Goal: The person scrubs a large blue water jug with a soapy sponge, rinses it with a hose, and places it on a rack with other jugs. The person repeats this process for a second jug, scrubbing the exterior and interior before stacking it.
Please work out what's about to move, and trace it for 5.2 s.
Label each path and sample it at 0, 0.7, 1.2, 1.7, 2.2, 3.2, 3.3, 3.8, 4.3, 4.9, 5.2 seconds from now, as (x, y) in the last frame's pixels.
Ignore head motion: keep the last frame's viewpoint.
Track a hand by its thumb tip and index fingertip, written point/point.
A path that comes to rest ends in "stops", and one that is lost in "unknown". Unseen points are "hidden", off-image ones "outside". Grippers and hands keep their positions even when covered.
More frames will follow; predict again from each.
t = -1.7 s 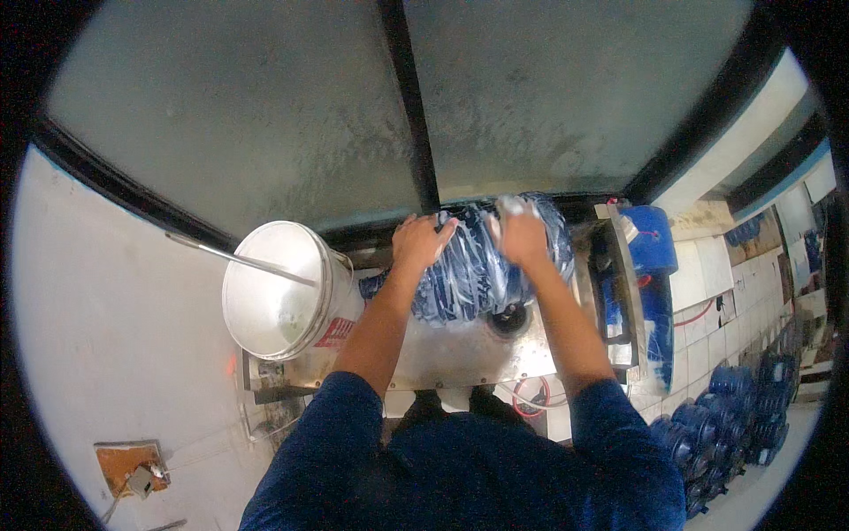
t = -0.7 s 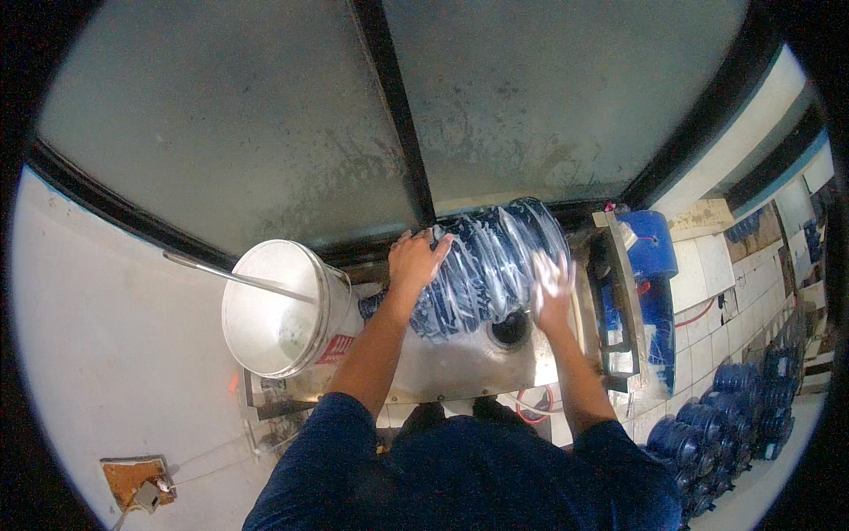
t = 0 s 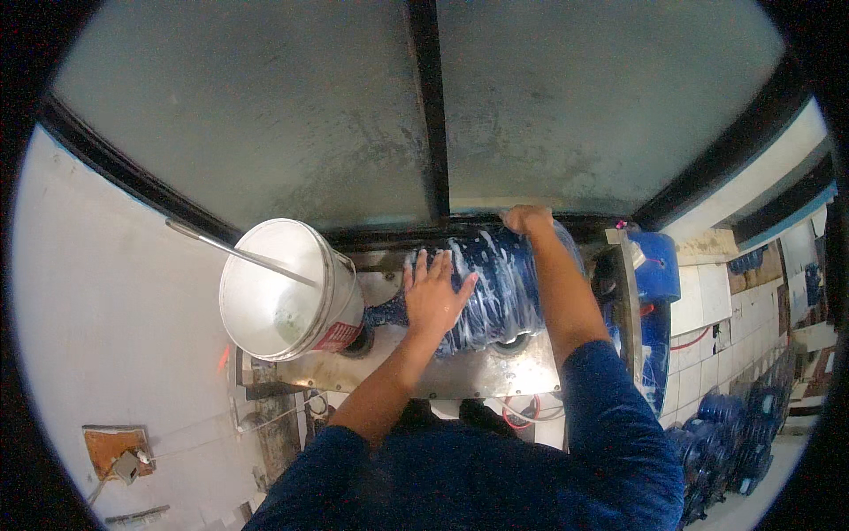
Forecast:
large blue water jug: (488, 287) (489, 294) (492, 306) (470, 309) (452, 299) (493, 319) (495, 321) (499, 316) (487, 292) (496, 295) (487, 295)
soapy yellow sponge: (511, 218) (508, 245) (472, 251) (451, 253) (434, 290) (523, 264) (524, 266) (593, 260) (576, 330) (573, 235) (556, 247)
left hand: (473, 277)/(443, 252) (451, 276)/(417, 262) (449, 282)/(419, 269) (430, 290)/(406, 272) (404, 282)/(402, 263) (460, 338)/(427, 300) (464, 342)/(431, 302) (428, 371)/(405, 317) (399, 320)/(389, 296) (448, 262)/(417, 248) (433, 264)/(406, 252)
right hand: (503, 212)/(522, 210) (501, 251)/(510, 232) (467, 244)/(479, 244) (434, 246)/(454, 245) (417, 313)/(418, 283) (514, 254)/(522, 254) (504, 272)/(518, 260) (593, 256)/(593, 242) (557, 326)/(584, 304) (558, 240)/(570, 209) (536, 267)/(546, 234)

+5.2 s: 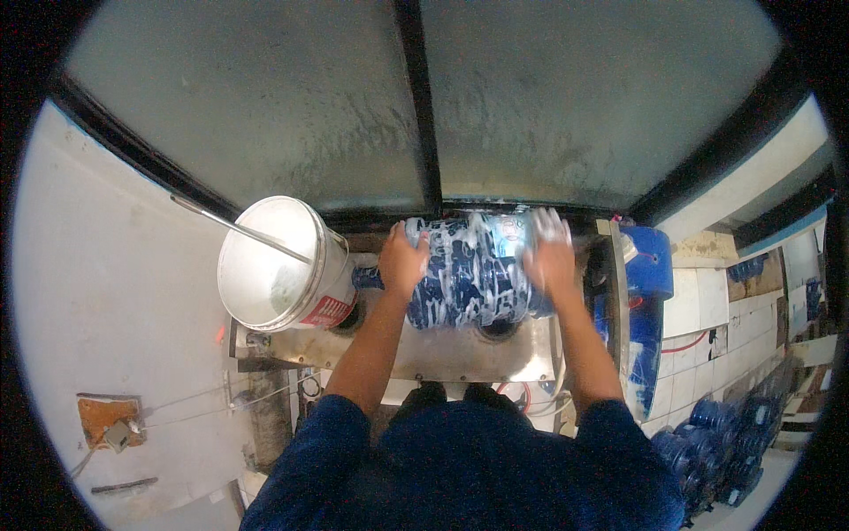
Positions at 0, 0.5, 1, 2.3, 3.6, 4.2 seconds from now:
soapy yellow sponge: (547, 230) (493, 225) (468, 224) (439, 256) (552, 299) (533, 209)
left hand: (424, 234)/(399, 222) (418, 227)/(394, 216) (419, 225)/(397, 218) (415, 204)/(407, 204) (419, 217)/(413, 207) (432, 249)/(410, 224)
right hand: (525, 248)/(538, 215) (478, 239)/(485, 216) (451, 237)/(466, 240) (427, 276)/(428, 241) (537, 292)/(566, 271) (524, 205)/(545, 204)

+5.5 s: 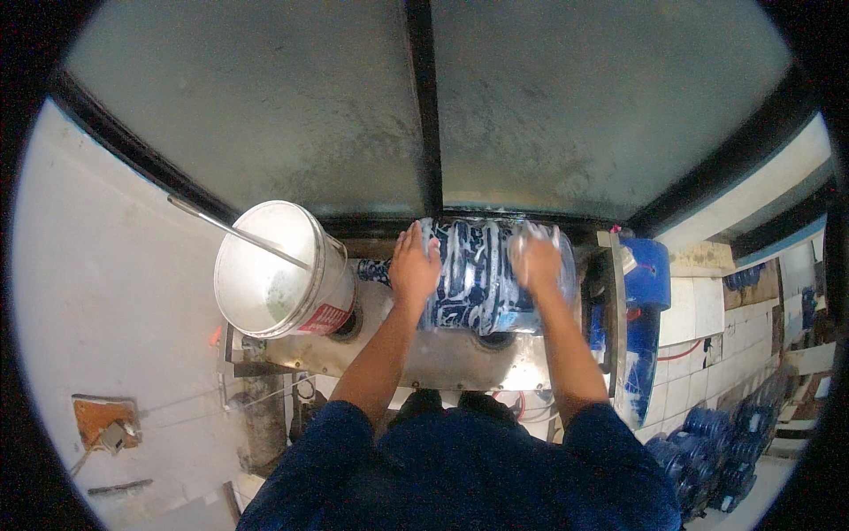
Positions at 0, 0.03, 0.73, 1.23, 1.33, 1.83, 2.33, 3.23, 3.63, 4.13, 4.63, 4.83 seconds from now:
large blue water jug: (480, 275) (480, 275) (470, 273) (463, 274) (459, 276) (458, 270) (465, 271) (496, 261) (500, 264) (493, 268) (480, 292) (474, 294)
soapy yellow sponge: (529, 238) (534, 249) (492, 285) (450, 260) (460, 297) (463, 249) (475, 264) (574, 235) (574, 240) (573, 246) (583, 268) (570, 265)
left hand: (433, 242)/(414, 222) (434, 242)/(415, 222) (424, 240)/(405, 222) (413, 237)/(403, 224) (413, 241)/(403, 228) (401, 235)/(397, 223) (428, 254)/(409, 228) (443, 246)/(428, 221) (452, 250)/(439, 225) (439, 260)/(425, 234) (432, 309)/(406, 270) (398, 332)/(384, 289)
right hand: (514, 247)/(526, 232) (515, 262)/(530, 237) (481, 286)/(484, 255) (432, 275)/(447, 244) (430, 305)/(449, 269) (414, 232)/(433, 227) (456, 272)/(460, 249) (569, 217)/(562, 214) (563, 238)/(549, 236) (577, 247)/(562, 246) (571, 270)/(572, 256) (557, 267)/(572, 248)

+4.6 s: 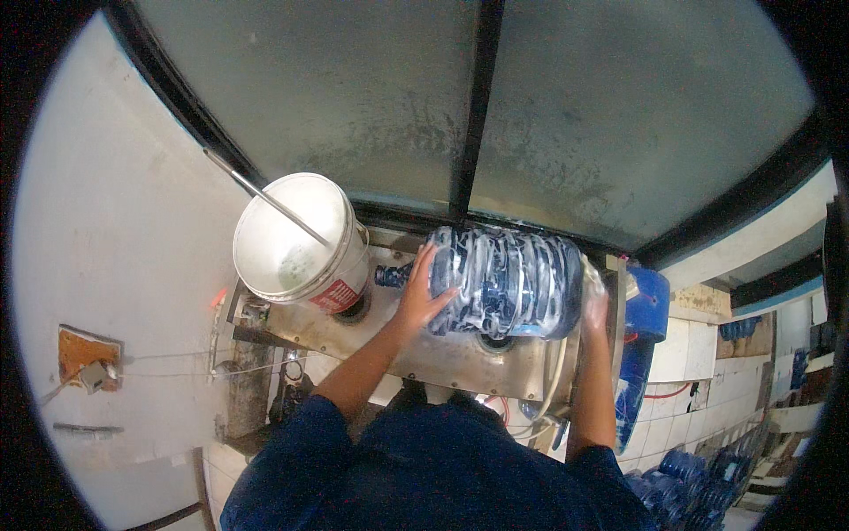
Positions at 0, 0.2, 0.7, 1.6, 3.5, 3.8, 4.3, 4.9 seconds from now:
large blue water jug: (496, 281) (492, 281) (487, 276) (466, 264) (447, 250) (451, 256) (443, 263) (444, 255)
soapy yellow sponge: (589, 276) (580, 268) (584, 249) hidden (295, 255) stops
beige water hose: (558, 365) (558, 365) (558, 365) (558, 365) (551, 345) (566, 338) (550, 391) (370, 459)
left hand: (451, 290)/(432, 249) (411, 311)/(404, 268) (412, 316)/(402, 279) (483, 272)/(439, 228) (422, 272)/(386, 238) (416, 287)/(386, 251) (371, 311)/(359, 287) (323, 322)/(345, 334)
right hand: (580, 274)/(581, 263) (568, 268)/(583, 254) (579, 256)/(578, 250) (528, 299)/(521, 282) (549, 284)/(556, 280) (568, 326)/(567, 318) (551, 412)/(540, 410) (353, 521)/(358, 511)

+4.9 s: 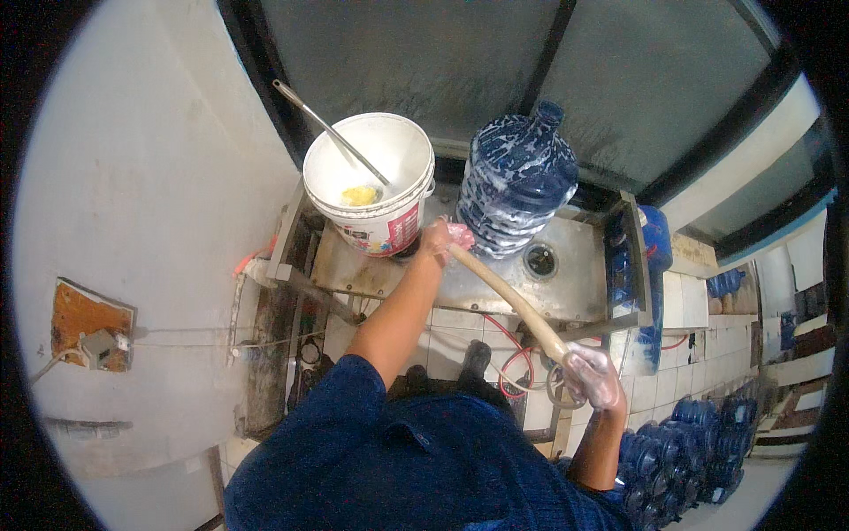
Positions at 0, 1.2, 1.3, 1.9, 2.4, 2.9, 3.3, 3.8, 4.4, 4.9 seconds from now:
beige water hose: (531, 319) (670, 322) (681, 319) (684, 295) (683, 262) (654, 201) (607, 128) (579, 105) (594, 103) (596, 101)
left hand: (441, 214)/(461, 227) (678, 281)/(672, 295) (691, 280)/(684, 295) (693, 255)/(686, 273) (681, 217)/(677, 232) (620, 143)/(622, 158) (580, 102)/(570, 110) (566, 100)/(567, 91) (578, 105)/(574, 93) (578, 97)/(576, 78)
right hand: (569, 353)/(558, 354) (636, 243)/(625, 241) (635, 235)/(625, 233) (625, 237)/(621, 235) (624, 201)/(626, 204) (634, 160)/(618, 163) (617, 139)/(613, 130) (592, 116)/(590, 103) (606, 113)/(600, 107) (608, 112)/(601, 105)

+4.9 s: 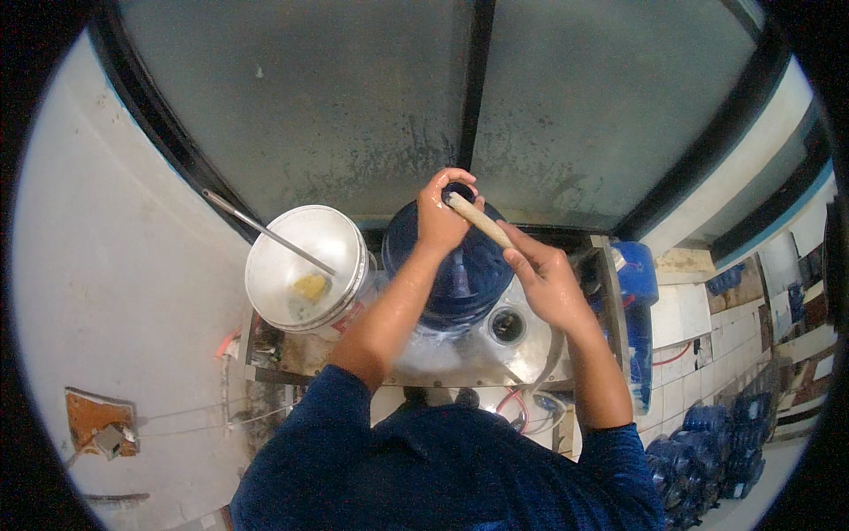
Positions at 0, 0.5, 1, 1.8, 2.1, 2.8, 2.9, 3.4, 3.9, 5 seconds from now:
large blue water jug: (448, 262) (453, 262) (456, 261) (457, 261) (462, 260) (467, 258) (462, 257) (466, 258) (468, 264) (472, 263)
beige water hose: (492, 230) (498, 221) (500, 219) (547, 302) (545, 280) (542, 274) (554, 271) (539, 233) (526, 268) (587, 277)
left hand: (483, 204)/(477, 180) (495, 207)/(489, 176) (496, 214)/(491, 171) (408, 260)/(404, 248) (505, 224)/(492, 198) (471, 256)/(444, 210) (449, 252)/(422, 218) (515, 195)/(511, 180) (472, 240)/(455, 202) (452, 250)/(439, 224)
right hand: (507, 250)/(505, 226) (516, 246)/(513, 222) (518, 241)/(512, 217) (556, 318)/(552, 302) (563, 304)/(558, 283) (554, 294)/(549, 274) (561, 291)/(557, 273) (558, 263)/(554, 238) (541, 289)/(535, 270) (593, 292)/(589, 279)

